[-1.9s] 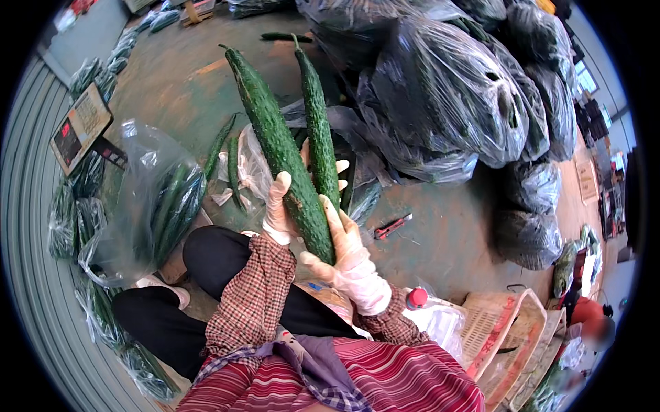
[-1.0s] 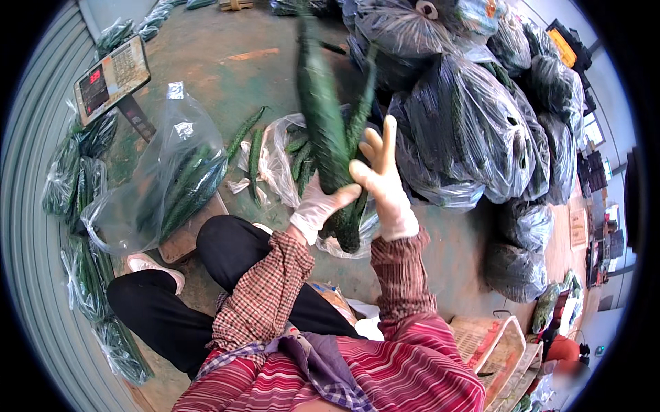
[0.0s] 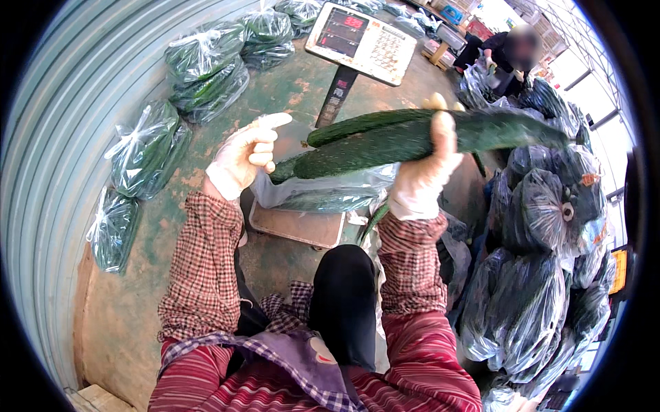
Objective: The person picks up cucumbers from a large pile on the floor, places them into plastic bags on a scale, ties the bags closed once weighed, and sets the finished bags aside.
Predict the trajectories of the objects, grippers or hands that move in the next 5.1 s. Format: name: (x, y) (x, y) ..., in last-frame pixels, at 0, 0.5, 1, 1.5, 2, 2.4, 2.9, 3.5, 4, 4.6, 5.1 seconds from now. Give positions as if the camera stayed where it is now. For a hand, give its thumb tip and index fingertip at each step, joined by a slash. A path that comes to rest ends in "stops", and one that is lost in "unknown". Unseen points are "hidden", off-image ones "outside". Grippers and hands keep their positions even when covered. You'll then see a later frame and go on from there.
clear plastic bag of cucumbers: (325, 190) (315, 180) (315, 184) (311, 159) (299, 154) (285, 137) (283, 137) (278, 136) (287, 131) (290, 136) (311, 152)
pair of cucumbers, one thick and one thin: (412, 139) (309, 165) (326, 178) hidden hidden hidden hidden hidden hidden hidden hidden
pair of long cucumbers: hidden hidden hidden hidden hidden hidden hidden hidden (405, 293) (412, 287) (466, 278)
left hand: (268, 130)/(287, 119) (258, 125)/(279, 114) (262, 129)/(267, 139) (240, 100)/(240, 109) (223, 117)/(228, 123) (232, 113)/(236, 120) (240, 114)/(241, 120) (244, 119)/(242, 124) (253, 122)/(249, 128) (252, 123)/(249, 128) (261, 131)/(266, 138)
right hand: (446, 117)/(458, 106) (337, 188)/(333, 151) (389, 186)/(403, 172) (417, 101)/(409, 103) (433, 278)/(425, 275) (401, 318)/(413, 313) (414, 319)/(414, 324) (405, 291)/(414, 315) (406, 293)/(407, 303) (419, 282)/(412, 290) (453, 296)/(446, 278)

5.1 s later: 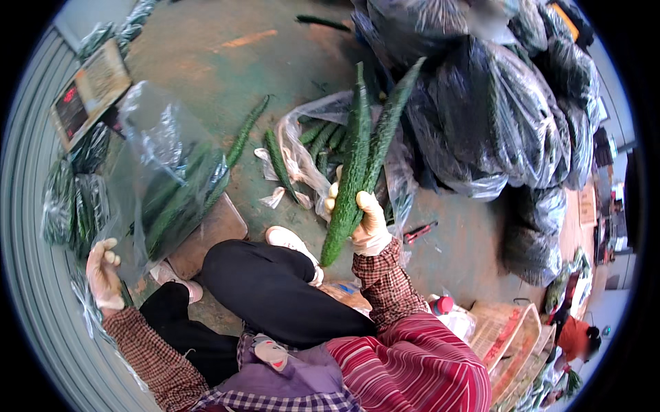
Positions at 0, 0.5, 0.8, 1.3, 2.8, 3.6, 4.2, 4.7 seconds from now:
clear plastic bag of cucumbers: (165, 185) (135, 238) (127, 245) (125, 237) (159, 199) (160, 200) (166, 197) (165, 197)
pair of long cucumbers: (363, 160) (80, 157) (120, 216) (135, 138) hidden hidden hidden hidden
pair of cucumbers, one curved: hidden hidden hidden hidden hidden hidden (353, 163) (318, 138)
large open plastic sack of cucumbers: (330, 152) (330, 152) (330, 152) (330, 152) (330, 152) (330, 152) (330, 152) (341, 165)
left hand: (97, 245)/(105, 242) (99, 255)/(100, 231) (86, 265)/(87, 242) (92, 249)/(98, 238) (94, 253)/(93, 249) (94, 248)/(93, 245) (99, 241)/(100, 237) (100, 246)/(102, 242)
right hand: (361, 195)/(341, 179) (85, 221)/(74, 167) (143, 216)/(114, 211) (122, 166)/(119, 148) (356, 199)/(352, 195) (380, 207)/(415, 204) (344, 184)/(359, 170) (382, 232)/(382, 234)

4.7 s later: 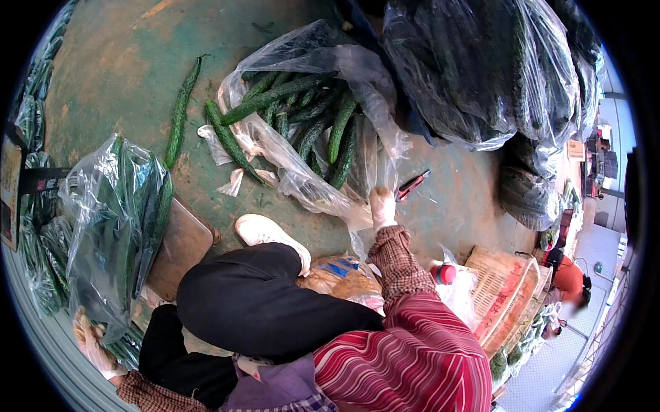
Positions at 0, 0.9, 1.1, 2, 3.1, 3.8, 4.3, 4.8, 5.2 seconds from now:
clear plastic bag of cucumbers: (117, 225) (112, 229) (115, 218) (117, 223) (88, 287) (105, 332) (101, 327) (101, 296) (100, 290)
pair of cucumbers, one curved: (273, 96) (273, 96) (273, 96) (261, 95) (270, 163) (33, 299) (100, 236) (52, 221) (47, 258)
large open plastic sack of cucumbers: (312, 124) (318, 107) (218, 169) stops
left hand: (81, 316)/(81, 308) (81, 306)/(81, 298) (80, 304)/(81, 296) (83, 317)/(87, 308) (89, 330)/(94, 322) (71, 328)/(64, 313) (70, 326)/(65, 317) (73, 305)/(78, 307) (73, 304)/(80, 304)
right hand: (372, 190)/(372, 191) (354, 154)/(355, 150) (366, 169)/(375, 167) (287, 101)/(275, 80) (303, 182)/(306, 141) (61, 303)/(33, 274) (115, 191)/(83, 186) (77, 201)/(59, 192) (74, 236)/(57, 226)

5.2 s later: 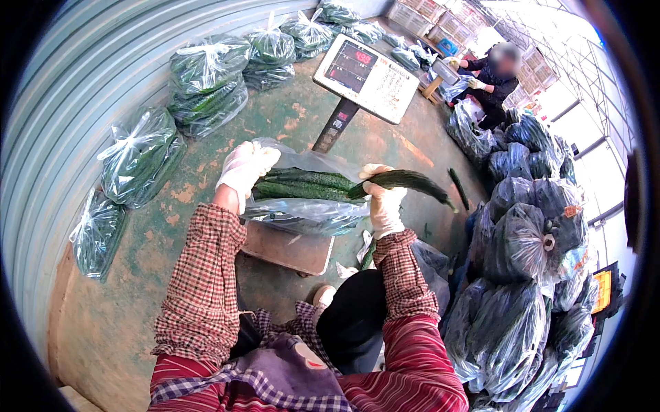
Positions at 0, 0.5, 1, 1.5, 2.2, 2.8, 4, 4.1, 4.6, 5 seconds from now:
clear plastic bag of cucumbers: (307, 198) (304, 200) (309, 193) (326, 183) (345, 201) (327, 202) (321, 201) (323, 200) (328, 197) (316, 201)
pair of cucumbers, one curved: (392, 181) (316, 175) (316, 175) hidden hidden hidden hidden hidden hidden hidden
left hand: (275, 154)/(265, 158) (265, 150)/(266, 155) (272, 144)/(264, 152) (265, 126)/(268, 131) (284, 116)/(294, 136) (312, 181)/(319, 183) (282, 171)/(283, 175) (280, 175)/(280, 178) (309, 192)/(309, 198) (280, 185)/(284, 185)
right hand: (368, 187)/(371, 170) (328, 184)/(325, 171) (372, 180)/(393, 152) (350, 219)/(341, 215) (423, 176)/(403, 173) (320, 155)/(299, 157) (333, 190)/(322, 195) (340, 193)/(330, 197) (319, 173)/(301, 165) (314, 213)/(308, 213)

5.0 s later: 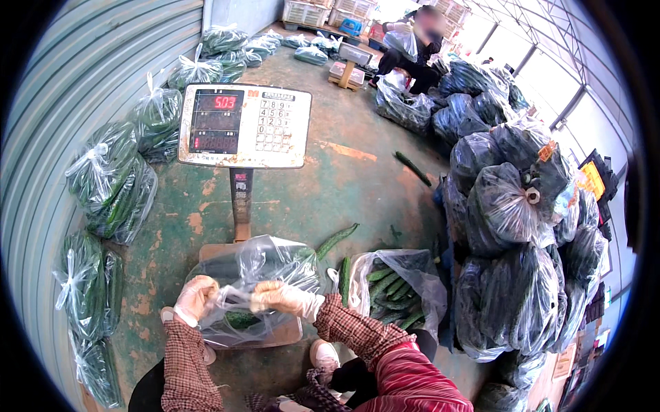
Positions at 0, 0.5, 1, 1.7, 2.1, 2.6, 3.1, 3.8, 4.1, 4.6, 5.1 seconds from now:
clear plastic bag of cucumbers: (253, 286) (249, 289) (250, 287) (248, 280) (240, 287) (243, 293) (236, 314) (193, 318) (187, 322) (186, 323) (223, 322)
thick cucumber: hidden hidden hidden hidden hidden hidden hidden hidden hidden (221, 311) (364, 272)
left hand: (211, 283)/(215, 282) (213, 286)/(212, 285) (180, 306)/(181, 308) (177, 281)/(189, 284) (171, 295)/(183, 293) (209, 287)/(193, 267) (164, 316)/(163, 317) (141, 332)/(147, 337) (141, 334)/(150, 335) (148, 334)/(158, 337) (138, 302)/(139, 294)
right hand: (254, 305)/(250, 306) (269, 308)/(275, 301) (267, 300)/(274, 298) (258, 292)/(269, 289) (268, 292)/(271, 292) (283, 269)/(287, 252) (343, 296)/(348, 283) (217, 316)/(220, 302) (223, 322)/(214, 301) (216, 324)/(212, 299) (427, 254)/(400, 225)

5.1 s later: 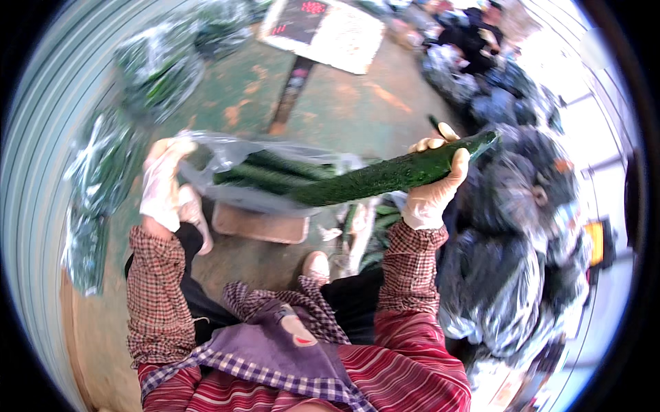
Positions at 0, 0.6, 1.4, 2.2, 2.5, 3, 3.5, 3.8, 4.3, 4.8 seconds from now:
clear plastic bag of cucumbers: (270, 173) (356, 232) (356, 232) (295, 181) (300, 179) (322, 182) (276, 193) (284, 182) (290, 184) (290, 184)
thick cucumber: (397, 173) (443, 262) (432, 184) (360, 173) stops
short tapered cucumber: (349, 221) (349, 221) (349, 221) (349, 221) (359, 209) (404, 214) (370, 142) (283, 169) (284, 177) hidden
left hand: (186, 144)/(186, 140) (347, 290)/(345, 258) (423, 220)/(410, 187) (217, 198)/(213, 160) (205, 172)/(204, 162) (230, 169)/(221, 144) (226, 157)/(226, 119) (224, 150)/(224, 117) (251, 169)/(202, 132) (238, 169)/(199, 143)
right hand: (457, 157)/(440, 135) (528, 279)/(527, 261) (450, 195)/(442, 189) (315, 239)/(317, 234) (343, 230)/(356, 224) (394, 244)/(383, 226) (295, 158)/(292, 139) (323, 179)/(324, 162) (332, 204)/(348, 166) (413, 182)/(416, 168)

